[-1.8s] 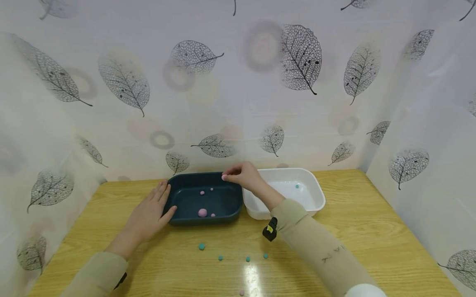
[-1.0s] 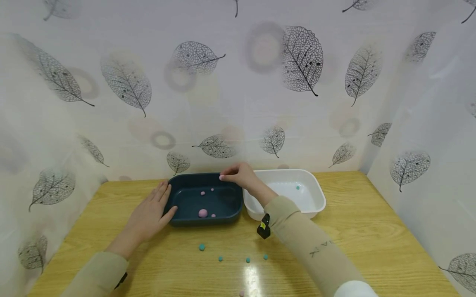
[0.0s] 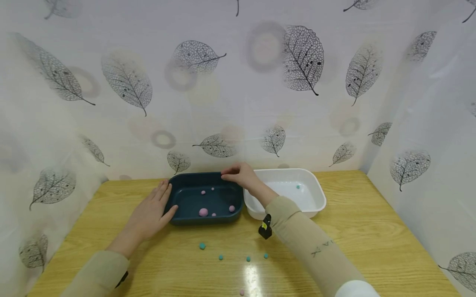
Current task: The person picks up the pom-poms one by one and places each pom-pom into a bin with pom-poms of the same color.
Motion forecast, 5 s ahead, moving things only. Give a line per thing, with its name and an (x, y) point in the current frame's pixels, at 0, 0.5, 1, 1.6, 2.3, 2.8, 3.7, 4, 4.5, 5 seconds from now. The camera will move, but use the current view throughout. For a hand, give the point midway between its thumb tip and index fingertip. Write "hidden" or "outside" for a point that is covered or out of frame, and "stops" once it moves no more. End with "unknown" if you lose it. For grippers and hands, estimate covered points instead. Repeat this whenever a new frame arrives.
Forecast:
right hand: (221, 176) (227, 177) (231, 184) (231, 204) (235, 237) (237, 261) (239, 290) (240, 293) stops

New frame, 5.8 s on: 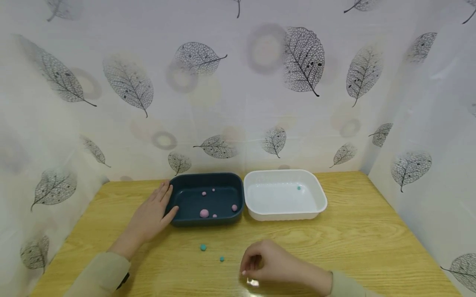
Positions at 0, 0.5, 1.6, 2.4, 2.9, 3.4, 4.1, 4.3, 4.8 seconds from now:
small pink pom-pom: (244, 273) (238, 243) (229, 196) (229, 178) (229, 177) (211, 215) stops
right hand: (242, 275) (237, 245) (229, 197) (228, 179) (229, 178) (229, 177) (238, 174) (246, 172) (267, 168)

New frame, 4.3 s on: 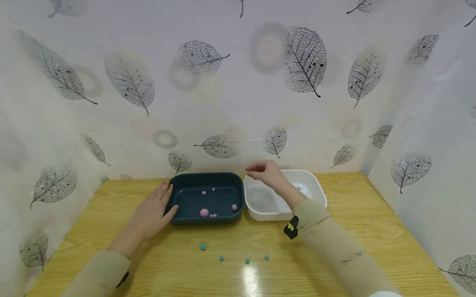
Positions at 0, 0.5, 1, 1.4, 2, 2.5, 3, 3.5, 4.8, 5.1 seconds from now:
right hand: (246, 171) (268, 168) (292, 170) (308, 176) (310, 187) (310, 191) stops

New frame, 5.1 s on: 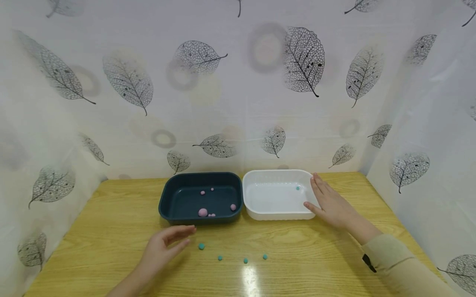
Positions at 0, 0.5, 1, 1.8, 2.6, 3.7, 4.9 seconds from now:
large teal pom-pom: (202, 246) (202, 246) (202, 246) (202, 244) (207, 242) (240, 223) (257, 179)
left hand: (192, 235) (197, 240) (202, 243) (204, 246) (208, 244) (240, 224) (260, 181)

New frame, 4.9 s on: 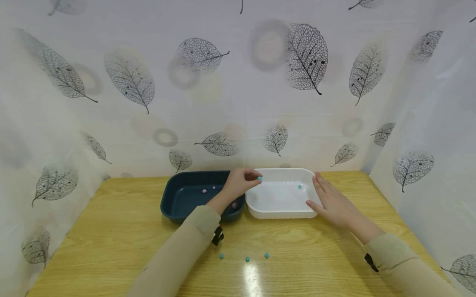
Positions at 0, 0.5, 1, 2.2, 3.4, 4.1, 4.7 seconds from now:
large teal pom-pom: (260, 178) (261, 175) (263, 200) stops
left hand: (262, 179) (262, 175) (261, 174) (244, 180) (222, 233) (223, 253) (223, 258)

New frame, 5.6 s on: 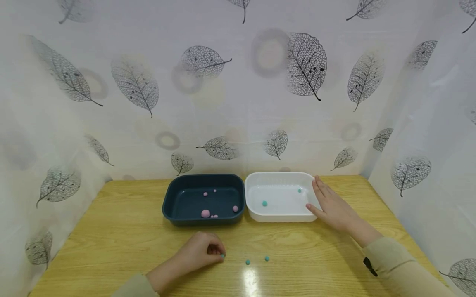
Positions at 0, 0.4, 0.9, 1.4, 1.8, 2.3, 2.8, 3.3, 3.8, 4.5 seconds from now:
small teal pom-pom: (223, 256) (228, 253) (241, 238) (253, 212) (254, 193) (259, 187) (257, 178) (257, 194) hidden hidden
left hand: (224, 259) (229, 254) (243, 238) (254, 212) (255, 193) (259, 187) (258, 179) (257, 177) (258, 176) (255, 191)

